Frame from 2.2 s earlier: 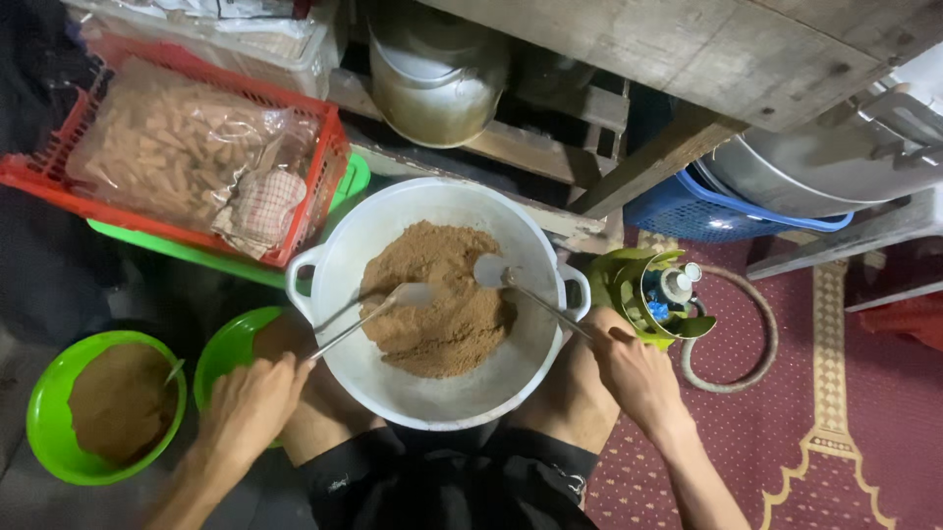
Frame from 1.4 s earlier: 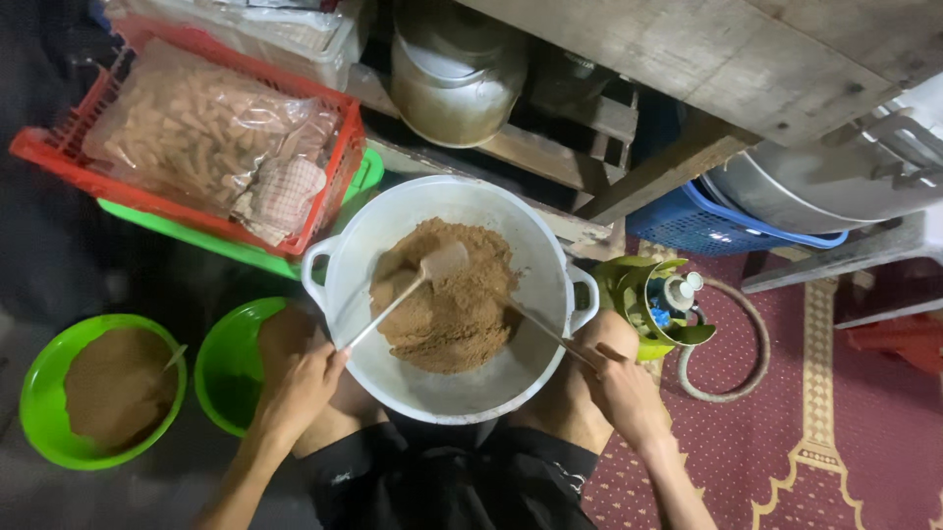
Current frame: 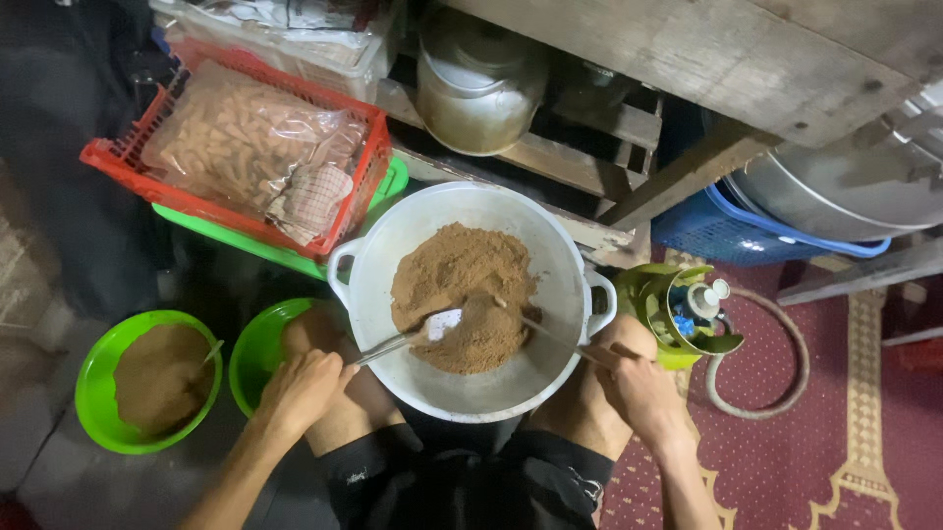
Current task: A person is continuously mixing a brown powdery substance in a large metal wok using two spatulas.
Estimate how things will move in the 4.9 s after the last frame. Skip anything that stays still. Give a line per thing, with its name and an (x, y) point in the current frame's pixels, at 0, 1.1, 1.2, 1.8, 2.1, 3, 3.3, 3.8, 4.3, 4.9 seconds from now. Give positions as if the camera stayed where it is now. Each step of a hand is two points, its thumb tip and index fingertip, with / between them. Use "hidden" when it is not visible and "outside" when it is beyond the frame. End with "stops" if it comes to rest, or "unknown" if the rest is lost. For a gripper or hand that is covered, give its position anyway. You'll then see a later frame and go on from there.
slotted metal spatula: (404, 340) (385, 294) (393, 306) (401, 309) (388, 314) (394, 328) (409, 326) (419, 293) (390, 286) (394, 294)
solid metal spatula: (536, 325) (561, 331) (555, 335) (549, 321) (563, 279) (566, 336) (542, 340) (560, 325) (539, 307) (564, 303)
left hand: (356, 371)/(329, 381) (344, 321)/(327, 334) (356, 325)/(339, 336) (352, 344)/(337, 345) (335, 354)/(315, 372) (339, 366)/(321, 387) (373, 351)/(355, 363) (370, 345)/(353, 363) (348, 323)/(346, 340) (350, 334)/(340, 333)
right hand: (606, 370)/(608, 360) (610, 361)/(619, 362) (596, 363)/(598, 359) (618, 374)/(606, 366) (636, 332)/(633, 341) (635, 366)/(624, 351) (584, 365)/(583, 352) (622, 368)/(599, 340) (583, 342)/(575, 346) (621, 359)/(612, 350)

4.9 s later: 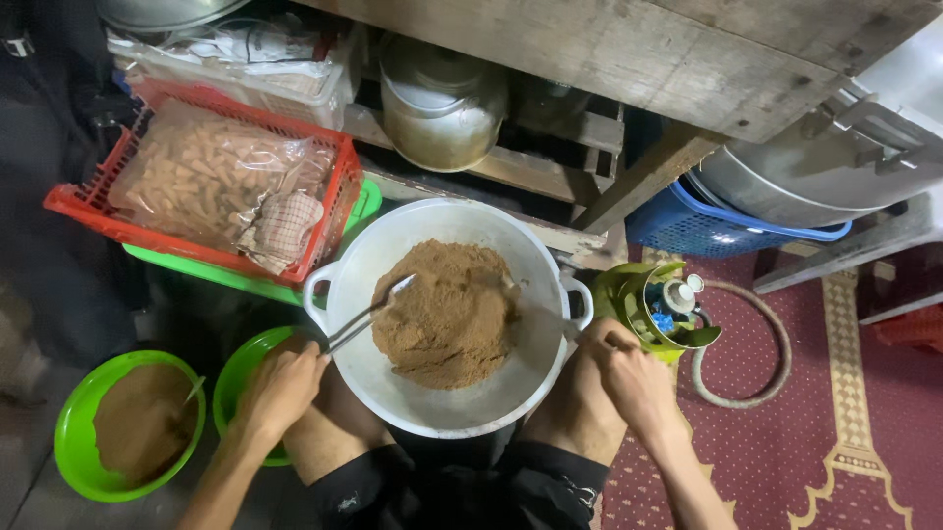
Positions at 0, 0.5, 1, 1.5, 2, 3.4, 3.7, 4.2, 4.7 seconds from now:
slotted metal spatula: (370, 315) (370, 354) (402, 356) (389, 331) (357, 312) (368, 324) (368, 318) stops
solid metal spatula: (539, 309) (519, 333) (515, 333) (552, 302) (550, 332) (556, 307) (519, 288) (492, 287) (475, 268)
left hand: (327, 360)/(317, 360) (325, 368)/(315, 380) (359, 378)/(353, 401) (357, 378)/(343, 382) (329, 372)/(322, 378) (348, 396)/(348, 399) (346, 401)/(349, 403) (335, 408)/(338, 411) (339, 406)/(342, 406)
right hand: (599, 360)/(590, 352) (558, 369)/(554, 365) (546, 369)/(534, 356) (602, 348)/(585, 329) (622, 324)/(583, 324) (611, 360)/(598, 334) (576, 319)/(549, 303) (582, 286)/(544, 277) (530, 275)/(524, 274)

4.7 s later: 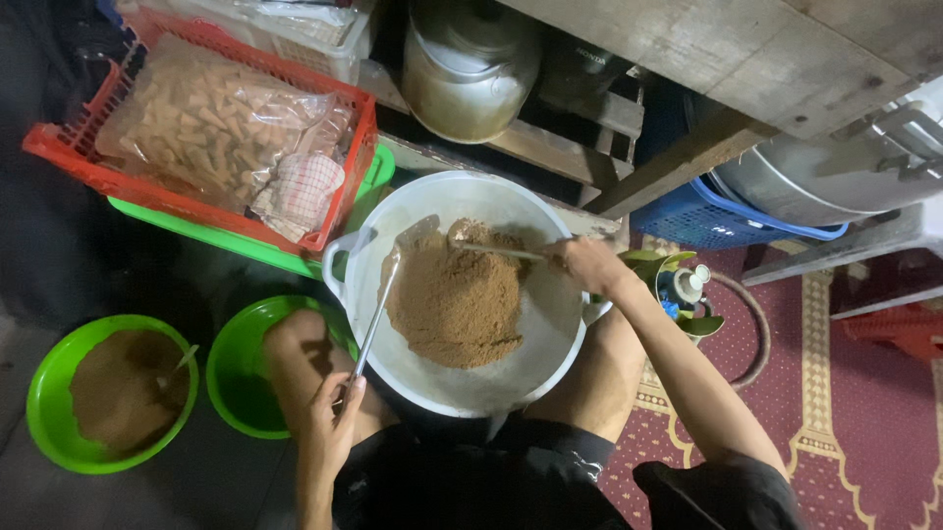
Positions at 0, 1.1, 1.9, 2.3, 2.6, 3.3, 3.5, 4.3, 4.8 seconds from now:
solid metal spatula: (498, 249) (584, 262) (572, 222) (571, 276) (582, 265) (579, 294) (570, 329) (510, 305) (561, 276)
left hand: (360, 384)/(360, 384) (365, 390)/(364, 390) (365, 392)/(366, 392) (369, 389)/(369, 391) (370, 391)/(369, 392) (366, 385)/(366, 392) (370, 383)/(368, 389) (360, 393)/(353, 390) (319, 358)/(298, 365)
right hand: (555, 259)/(547, 258) (651, 271)/(637, 260) (649, 245)/(643, 234) (641, 283)/(658, 289) (651, 283)/(657, 282) (638, 302)/(617, 271) (637, 335)/(634, 347) (547, 353)/(531, 353) (587, 346)/(591, 355)

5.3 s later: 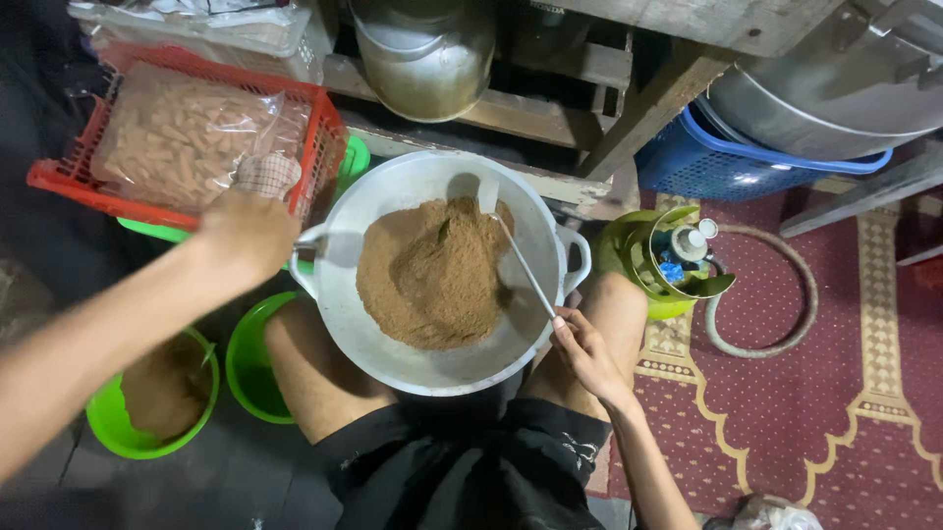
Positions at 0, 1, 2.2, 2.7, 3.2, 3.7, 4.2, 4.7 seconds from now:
slotted metal spatula: (311, 247) (440, 314) (362, 291) (359, 291) (368, 283) (377, 272) (374, 293) (337, 300)
solid metal spatula: (517, 253) (568, 253) (536, 237) (494, 265) (488, 282) (513, 265) (542, 254) (515, 293)
left hand: (281, 219)/(276, 234) (411, 327)/(400, 350) (341, 370)/(341, 388) (335, 374)/(336, 388) (348, 369)/(354, 381) (352, 361)/(362, 370) (343, 368)/(349, 382) (318, 380)/(323, 381)
right hand: (558, 322)/(545, 314) (596, 314)/(581, 310) (610, 254)/(610, 267) (538, 276)/(524, 265) (537, 310)/(529, 298) (591, 318)/(563, 286) (619, 303)/(594, 278) (550, 287)/(549, 300)

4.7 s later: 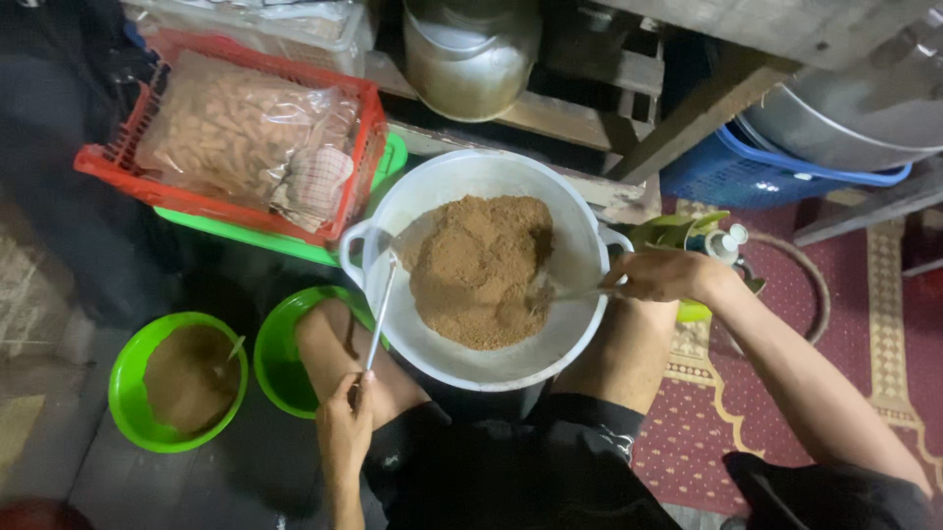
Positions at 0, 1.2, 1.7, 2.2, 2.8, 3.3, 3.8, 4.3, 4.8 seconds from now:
slotted metal spatula: (386, 297) (390, 289) (389, 274) (388, 270) (368, 275) (378, 275) (392, 265) (407, 255) (414, 279)
solid metal spatula: (567, 293) (519, 284) (545, 270) (568, 263) (537, 277) (497, 252) (580, 251) (572, 265) (608, 256)
left hand: (370, 377)/(371, 378) (382, 366)/(379, 370) (372, 355)/(367, 353) (369, 357)/(366, 355) (357, 366)/(355, 361) (368, 365)/(366, 362) (347, 340)/(344, 363) (360, 254)/(332, 255) (370, 257)/(350, 261)
right hand: (605, 288)/(599, 301) (573, 352)/(554, 351) (619, 310)/(590, 282) (636, 307)/(615, 276) (626, 303)/(597, 285) (564, 283)/(544, 259) (650, 301)/(650, 290) (643, 320)/(639, 307) (663, 324)/(663, 310)

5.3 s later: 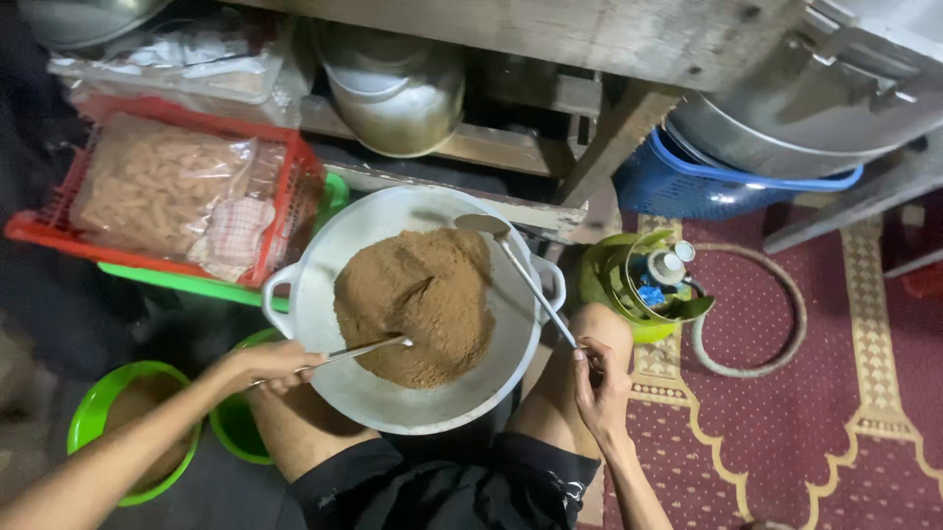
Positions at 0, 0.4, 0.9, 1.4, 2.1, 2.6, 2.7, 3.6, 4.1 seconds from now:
slotted metal spatula: (364, 349) (418, 344) (420, 324) (361, 325) (323, 324) (334, 326) (329, 324) (334, 324) (322, 337)
solid metal spatula: (523, 274) (527, 275) (525, 257) (482, 287) (500, 274) (471, 320) (466, 307) (478, 257) (509, 293)
left hand: (328, 358)/(304, 376) (390, 360)/(375, 387) (406, 370)/(404, 398) (348, 415)/(368, 439) (309, 418)/(333, 434) (322, 418)/(343, 432) (319, 416)/(339, 430) (329, 415)/(349, 430) (326, 429)/(341, 445)
right hand: (580, 355)/(583, 341) (580, 358)/(585, 344) (562, 343)/(563, 318) (512, 316)/(504, 299) (561, 304)/(545, 286) (516, 349)/(505, 332) (508, 343)/(495, 319) (562, 298)/(536, 274) (592, 298)/(569, 296)

